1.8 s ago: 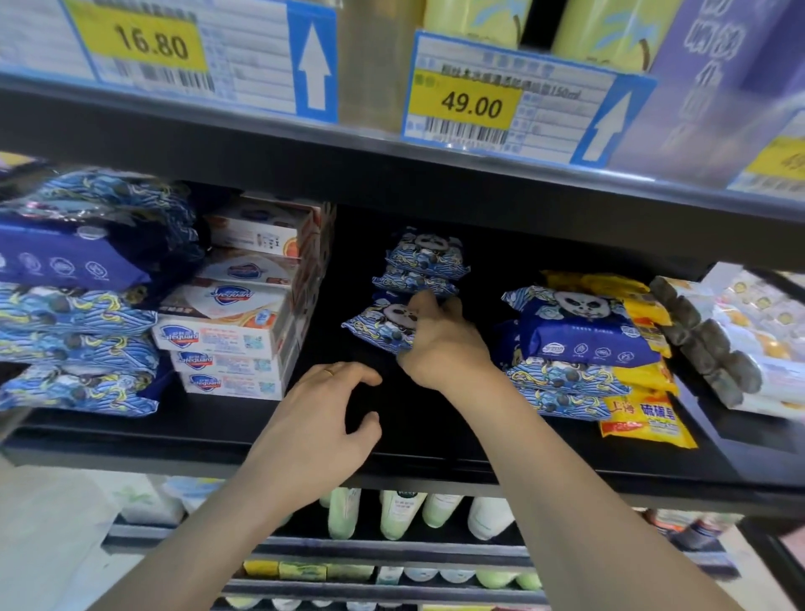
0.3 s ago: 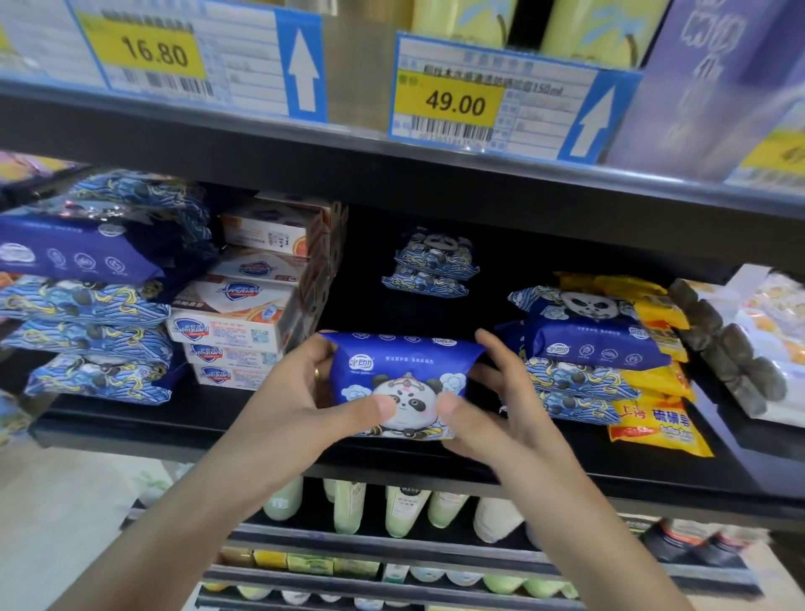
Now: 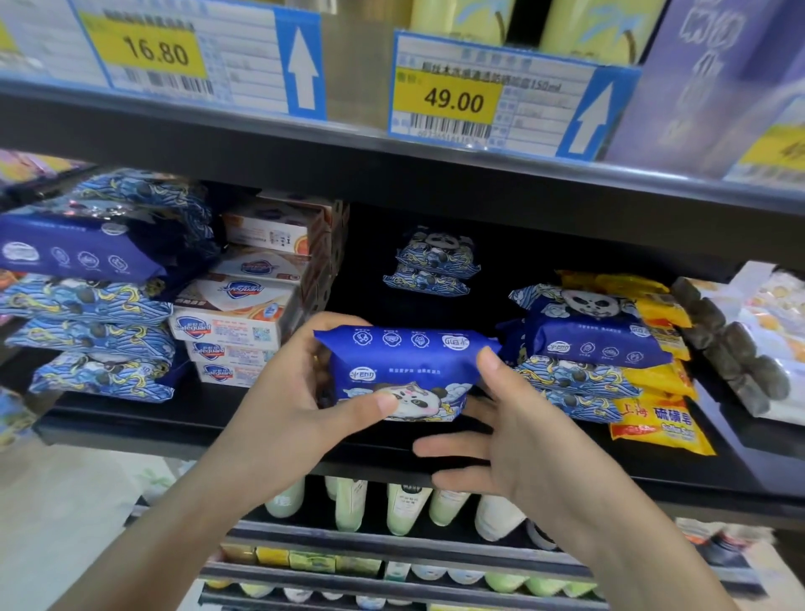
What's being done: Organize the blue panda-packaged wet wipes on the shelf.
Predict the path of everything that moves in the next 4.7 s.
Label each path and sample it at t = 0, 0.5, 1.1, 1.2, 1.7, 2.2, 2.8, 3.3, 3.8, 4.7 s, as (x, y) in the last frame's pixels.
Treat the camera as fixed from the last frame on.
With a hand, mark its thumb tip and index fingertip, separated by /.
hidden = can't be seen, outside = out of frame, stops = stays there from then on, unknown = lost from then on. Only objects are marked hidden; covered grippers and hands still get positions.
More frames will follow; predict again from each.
blue panda wet wipes pack: (405, 373) (408, 395) (408, 390) (409, 393) (410, 390) (410, 398) (412, 408) (465, 437) (580, 444) (597, 436)
left hand: (390, 405)/(373, 340) (379, 427)/(379, 345) (374, 340)/(393, 356) (395, 372)/(404, 374) (399, 399)/(397, 361) (384, 427)/(391, 361) (382, 367)/(390, 385) (469, 439)/(444, 409) (422, 401)/(435, 379) (398, 414)/(404, 379)
right hand: (480, 357)/(431, 357) (443, 393)/(418, 374) (446, 436)/(450, 344) (443, 445)/(449, 345) (444, 423)/(494, 303) (448, 384)/(418, 383) (446, 462)/(452, 368) (454, 505)/(451, 378) (576, 496)/(557, 405) (405, 295)/(408, 253)

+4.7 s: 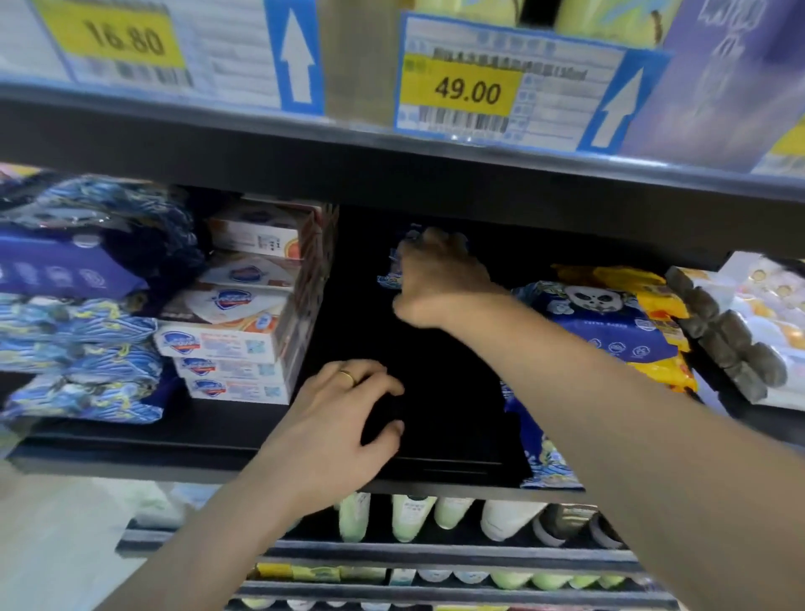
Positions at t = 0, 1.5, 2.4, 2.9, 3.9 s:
blue panda wet wipes pack: (428, 249) (403, 391) (423, 372) (404, 413) (381, 375)
left hand: (404, 422)/(407, 385) (388, 398)/(390, 368) (340, 375)/(363, 344) (383, 388)/(393, 403) (352, 393)/(348, 342)
right hand: (403, 297)/(404, 253) (388, 446)/(452, 311) (433, 403)/(445, 345) (440, 441)/(427, 386) (489, 329)/(432, 375)

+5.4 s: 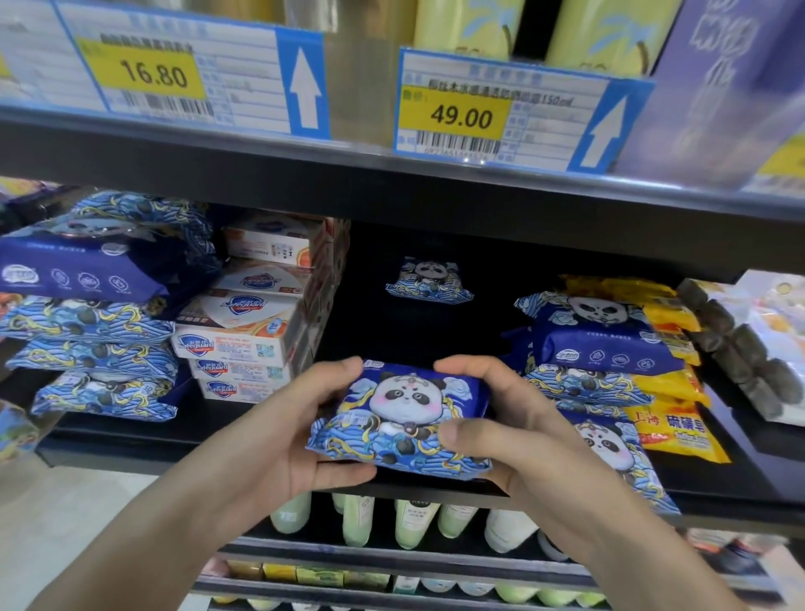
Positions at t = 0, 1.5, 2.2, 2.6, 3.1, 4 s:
blue panda wet wipes pack: (402, 420) (608, 434) (612, 427) (597, 431) (611, 436) (611, 436)
left hand: (385, 387)/(396, 409) (428, 421)/(443, 401) (422, 420)/(438, 404) (418, 423)/(432, 410) (406, 418)/(421, 402) (399, 419)/(403, 372)
right hand: (440, 444)/(435, 373) (616, 488)/(587, 382) (585, 491)/(575, 376) (609, 515)/(577, 400) (499, 484)/(484, 409) (427, 309)/(430, 258)

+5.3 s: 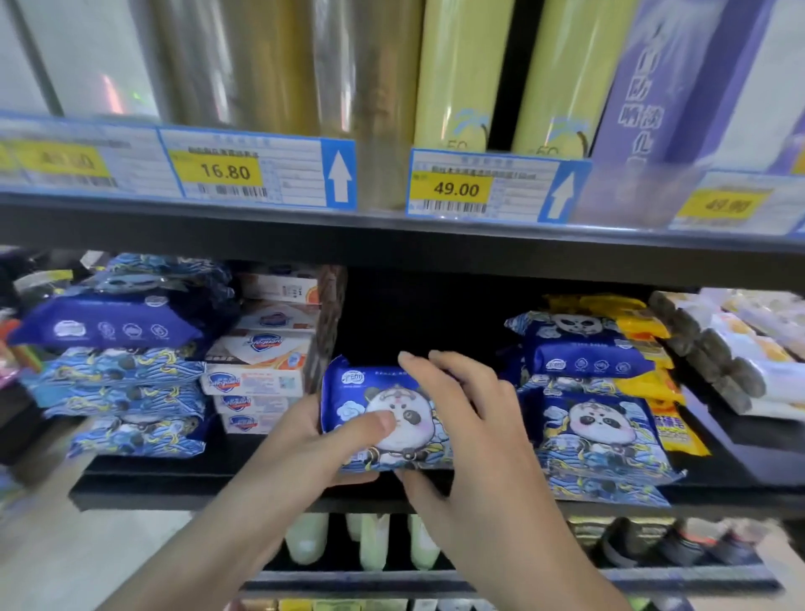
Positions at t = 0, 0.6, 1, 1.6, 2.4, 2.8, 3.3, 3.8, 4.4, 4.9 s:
blue panda wet wipes pack: (392, 416) (388, 410) (405, 426) (415, 416) (400, 396) (413, 418) (420, 412) (415, 428) (428, 402) (435, 340)
left hand: (391, 419)/(397, 400) (378, 445)/(369, 386) (382, 460)/(391, 395) (351, 361)/(384, 394) (394, 428)/(382, 379) (397, 451)/(396, 389) (342, 401)/(360, 387) (425, 452)/(389, 365) (431, 451)/(432, 355) (435, 365)/(425, 311)
right hand: (399, 477)/(390, 362) (460, 380)/(435, 380) (418, 426)/(410, 399) (435, 460)/(455, 360) (481, 443)/(451, 361) (493, 452)/(413, 396) (452, 454)/(458, 363) (422, 488)/(434, 366) (485, 430)/(496, 326) (566, 379)/(532, 298)

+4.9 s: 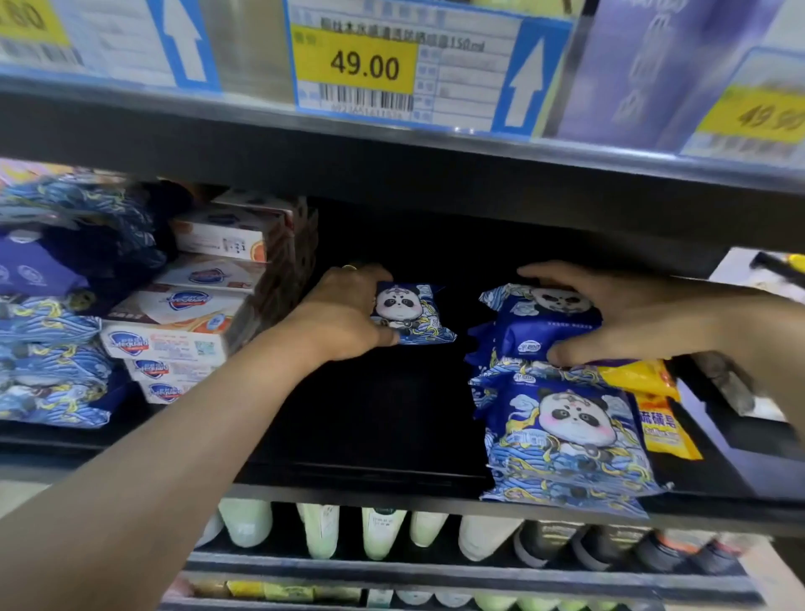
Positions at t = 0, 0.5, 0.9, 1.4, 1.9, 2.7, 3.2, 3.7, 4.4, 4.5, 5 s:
blue panda wet wipes pack: (566, 499) (566, 499) (566, 499) (566, 499) (566, 499) (566, 499) (566, 499) (566, 499) (566, 499) (566, 499) (575, 464)
blue panda wet wipes pack: (569, 432) (569, 432) (569, 432) (569, 432) (569, 432) (580, 433) (409, 346) (406, 308) (408, 310) stops
blue panda wet wipes pack: (402, 312) (413, 286) (407, 279) (402, 287) (402, 287) (402, 287) (402, 287) hidden hidden hidden hidden
blue panda wet wipes pack: (548, 322) (517, 251) (450, 234) (394, 251) (403, 259) stops
blue panda wet wipes pack: (535, 374) (535, 374) (535, 374) (535, 374) (535, 374) (537, 340) (472, 255) (418, 220) (419, 229) stops
blue panda wet wipes pack: hidden (518, 378) (518, 378) (518, 378) (518, 378) (518, 378) (518, 378) (518, 378) (518, 378) (518, 378) (542, 385)
left hand: (398, 339)/(393, 279) (403, 293)/(405, 255) (388, 299)/(370, 263) (376, 352)/(382, 321) (457, 365)/(459, 324) (567, 467)/(600, 396) (398, 372)/(419, 320) (387, 319)/(410, 287) (425, 333)/(437, 294) (491, 377)/(494, 330) (537, 532)/(587, 484)
right hand: (541, 363)/(512, 266) (506, 300)/(504, 277) (455, 263)/(459, 263) (404, 273)/(403, 255) (456, 263)/(453, 260) (539, 374)/(497, 322) (468, 280)/(456, 258) (421, 224)/(413, 215) (465, 249)/(453, 239) (499, 298)/(476, 279) (549, 411)/(504, 365)

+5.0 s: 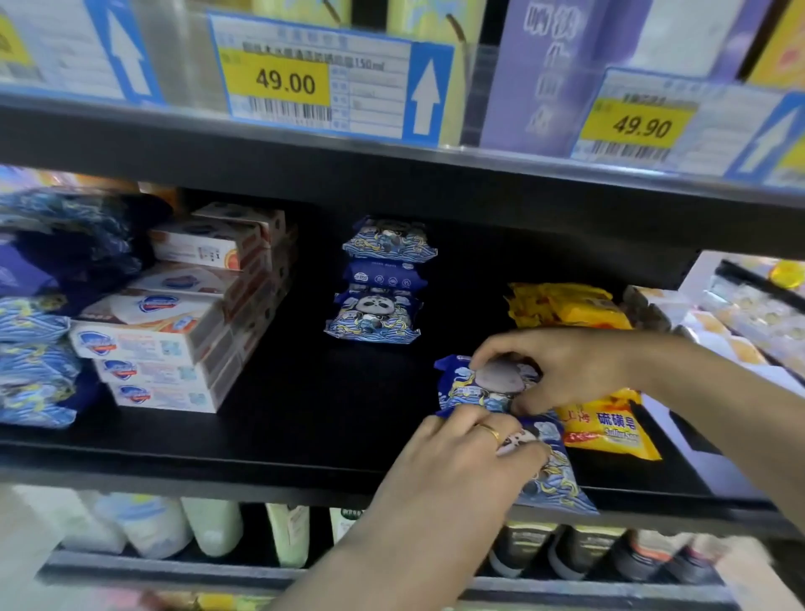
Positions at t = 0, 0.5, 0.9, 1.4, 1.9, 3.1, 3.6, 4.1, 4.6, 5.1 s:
blue panda wet wipes pack: (528, 460) (392, 407) (373, 356) (376, 356) (365, 352) stops
blue panda wet wipes pack: (493, 382) (448, 312) (378, 287) (374, 291) (348, 284) hidden hidden (373, 300) stops
blue panda wet wipes pack: (38, 262) (38, 262) (38, 262) (38, 262) (38, 262) (89, 239) (199, 257) (408, 284) (384, 265) (371, 261)
blue panda wet wipes pack: (33, 320) (33, 320) (33, 320) (33, 320) (33, 320) (41, 311) (190, 367) (345, 426) (376, 406) (365, 407)
left hand: (494, 529)/(541, 480) (358, 453)/(401, 400) (350, 374)/(384, 334) (350, 371)/(385, 330) (240, 393)/(282, 340) outside/(12, 256) unknown
right hand: (509, 411)/(468, 368) (446, 334)/(427, 278) (383, 302)/(372, 256) (377, 299)/(362, 273) (320, 285)/(306, 249) outside/(40, 226) (112, 286)/(120, 205) (391, 306)/(390, 260) (381, 269)/(389, 247) (344, 258)/(357, 233)

